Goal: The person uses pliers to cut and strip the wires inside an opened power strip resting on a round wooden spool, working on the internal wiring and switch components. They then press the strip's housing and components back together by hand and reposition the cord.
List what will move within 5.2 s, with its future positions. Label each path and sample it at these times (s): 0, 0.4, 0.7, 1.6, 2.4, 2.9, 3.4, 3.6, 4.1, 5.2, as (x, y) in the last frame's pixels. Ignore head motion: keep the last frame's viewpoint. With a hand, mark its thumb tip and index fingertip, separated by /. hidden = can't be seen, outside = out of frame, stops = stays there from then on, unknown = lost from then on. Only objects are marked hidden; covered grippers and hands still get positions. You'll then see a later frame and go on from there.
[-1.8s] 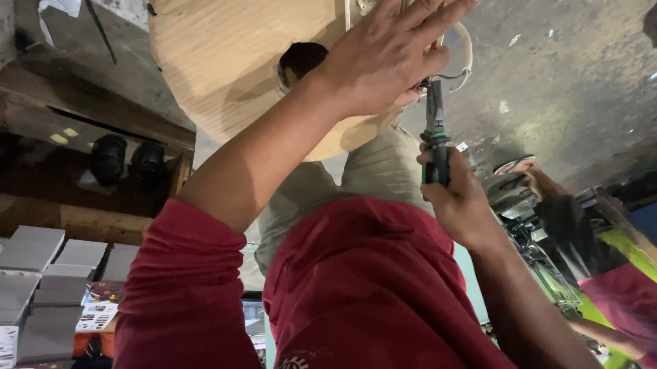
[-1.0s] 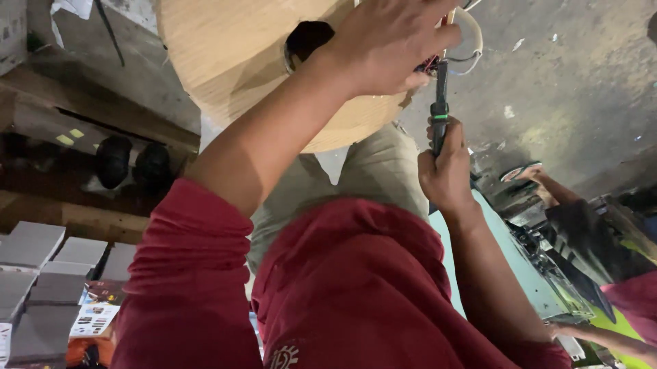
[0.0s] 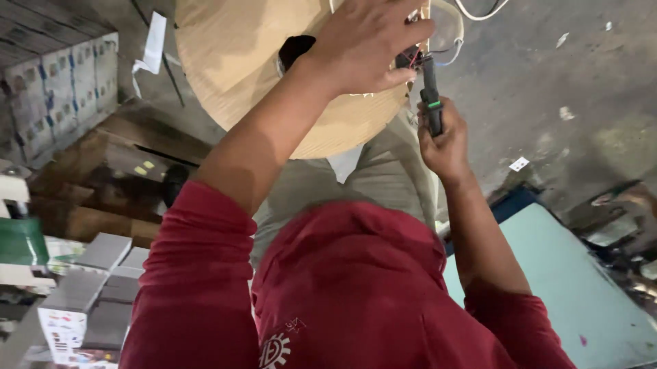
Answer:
green and black pliers: (431, 101) (446, 105) (433, 113) (434, 120) (441, 128) (440, 122) (429, 123) (432, 128) (434, 148) (428, 161)
left hand: (410, 78)/(424, 35) (402, 72)/(418, 22) (401, 65)/(412, 28) (404, 80)/(407, 57) (408, 81)/(413, 57) (411, 69)/(413, 48) (409, 62)/(417, 32) (411, 60)/(412, 43) (412, 65)/(417, 38) (402, 68)/(409, 35)
right hand: (425, 120)/(424, 107) (438, 144)/(442, 116) (428, 153)/(425, 136) (431, 152)/(427, 150) (448, 169)/(442, 162) (441, 168)/(429, 143) (423, 166)/(422, 146) (423, 168)/(424, 150) (433, 182)/(441, 151) (449, 193)/(444, 164)

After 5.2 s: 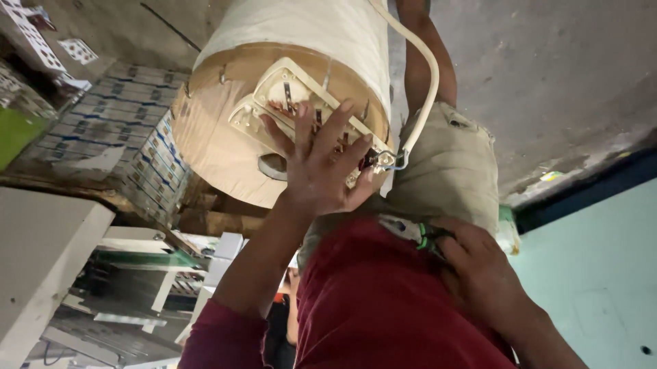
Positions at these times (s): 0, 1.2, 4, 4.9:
green and black pliers: (421, 235) (393, 159) (387, 141) (384, 141)
left hand: (370, 163)/(369, 132) (356, 129)/(349, 103) unknown
right hand: (445, 267)/(435, 241) (396, 206)/(396, 170) (389, 189)/(393, 167) (395, 192)/(394, 163)

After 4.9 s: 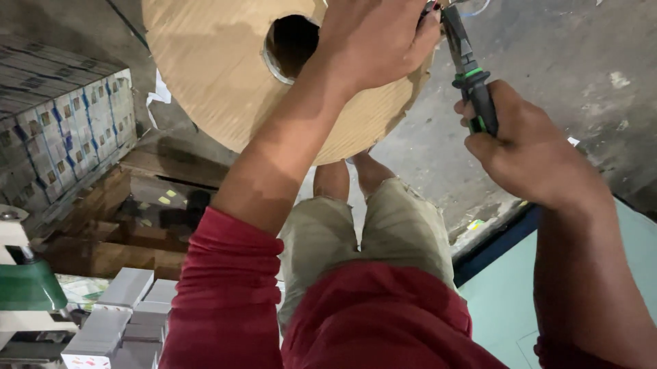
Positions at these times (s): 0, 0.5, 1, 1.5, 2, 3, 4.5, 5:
green and black pliers: (470, 78) (466, 83) (446, 100) (455, 101) (454, 104) (448, 98) (449, 102) (439, 112)
cream power cord: (483, 7) (483, 7) (465, 6) (463, 14) (461, 22) (463, 20) (466, 17) (456, 18)
right hand: (476, 137)/(473, 107) (467, 141)/(460, 113) (455, 151)/(453, 125) (461, 156)/(459, 130) (461, 155)/(459, 130) (451, 150)/(450, 86) (441, 140)/(444, 124) (432, 155)/(426, 123)

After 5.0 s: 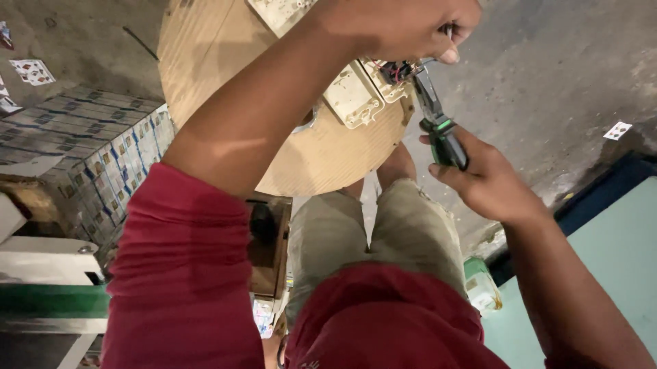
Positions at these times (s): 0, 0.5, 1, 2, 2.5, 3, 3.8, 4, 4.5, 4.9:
green and black pliers: (438, 125) (442, 124) (435, 119) (433, 120) (429, 120) (431, 122) (442, 134) (448, 131) (454, 137) (454, 136)
cream power cord: (450, 31) (452, 27) (453, 28) (455, 25) (449, 29) (451, 29) (449, 27) (447, 29) (425, 23) outside
left hand: (459, 58)/(444, 39) (463, 51)/(444, 36) (461, 52)/(447, 35) (467, 43)/(443, 35) (462, 47)/(439, 35) (462, 43)/(437, 36) (459, 54)/(449, 36) (452, 54)/(442, 38) (406, 24)/outside (371, 61)/(372, 41)
right hand: (434, 168)/(427, 136) (429, 167)/(432, 131) (423, 161)/(434, 110) (419, 162)/(434, 105) (419, 161)/(442, 99) (425, 162)/(438, 105) (432, 177)/(430, 135) (441, 169)/(450, 118) (449, 166)/(463, 114) (448, 165)/(457, 118)

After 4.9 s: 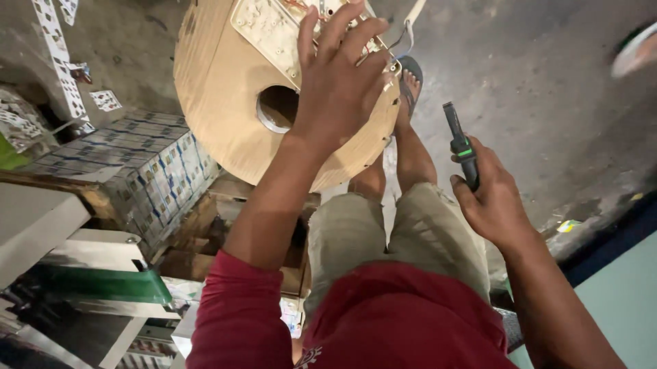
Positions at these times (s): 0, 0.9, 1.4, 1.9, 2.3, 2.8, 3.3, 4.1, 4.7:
green and black pliers: (463, 151) (485, 86) (471, 82) (472, 78) (474, 75) (467, 75) (461, 77) (447, 66) (452, 64)
left hand: (384, 79)/(385, 61) (382, 99)/(377, 56) (396, 111)/(369, 44) (398, 100)/(346, 29) (393, 95)/(349, 34) (387, 90)/(362, 25) (384, 89)/(375, 30) (379, 90)/(369, 36) (381, 90)/(368, 33)
right hand: (456, 178)/(466, 133) (518, 118)/(509, 95) (515, 88)/(512, 67) (519, 87)/(513, 56) (520, 86)/(518, 60) (513, 83)/(509, 58) (510, 86)/(512, 62) (506, 66)/(500, 34) (511, 66)/(503, 40)

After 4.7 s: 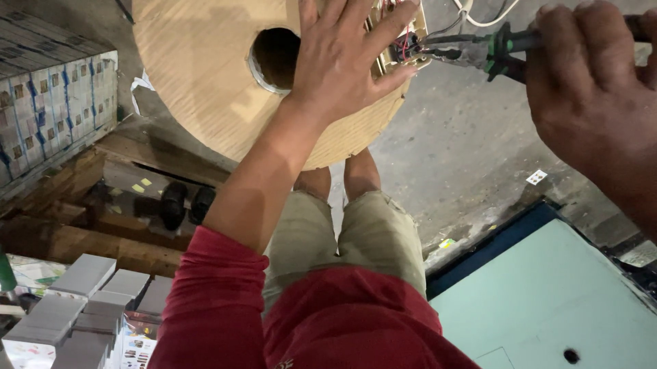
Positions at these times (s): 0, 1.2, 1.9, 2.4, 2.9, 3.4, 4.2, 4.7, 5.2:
green and black pliers: (494, 53) (497, 51) (501, 51) (504, 55) (516, 53) (510, 53) (502, 46) (503, 49) (494, 68)
left hand: (405, 72)/(412, 3) (406, 74)/(414, 6) (411, 67)/(419, 30) (410, 67)/(421, 27) (408, 67)/(416, 27) (412, 69)/(419, 29) (407, 66)/(412, 29) (404, 69)/(409, 28) (400, 73)/(401, 33)
right hand: (557, 63)/(557, 35) (555, 59)/(562, 55) (542, 70)/(554, 61) (522, 96)/(564, 90) (557, 72)/(570, 65) (572, 86)/(583, 54) (554, 47)/(569, 35) (527, 81)/(540, 61) (515, 113)/(548, 108)

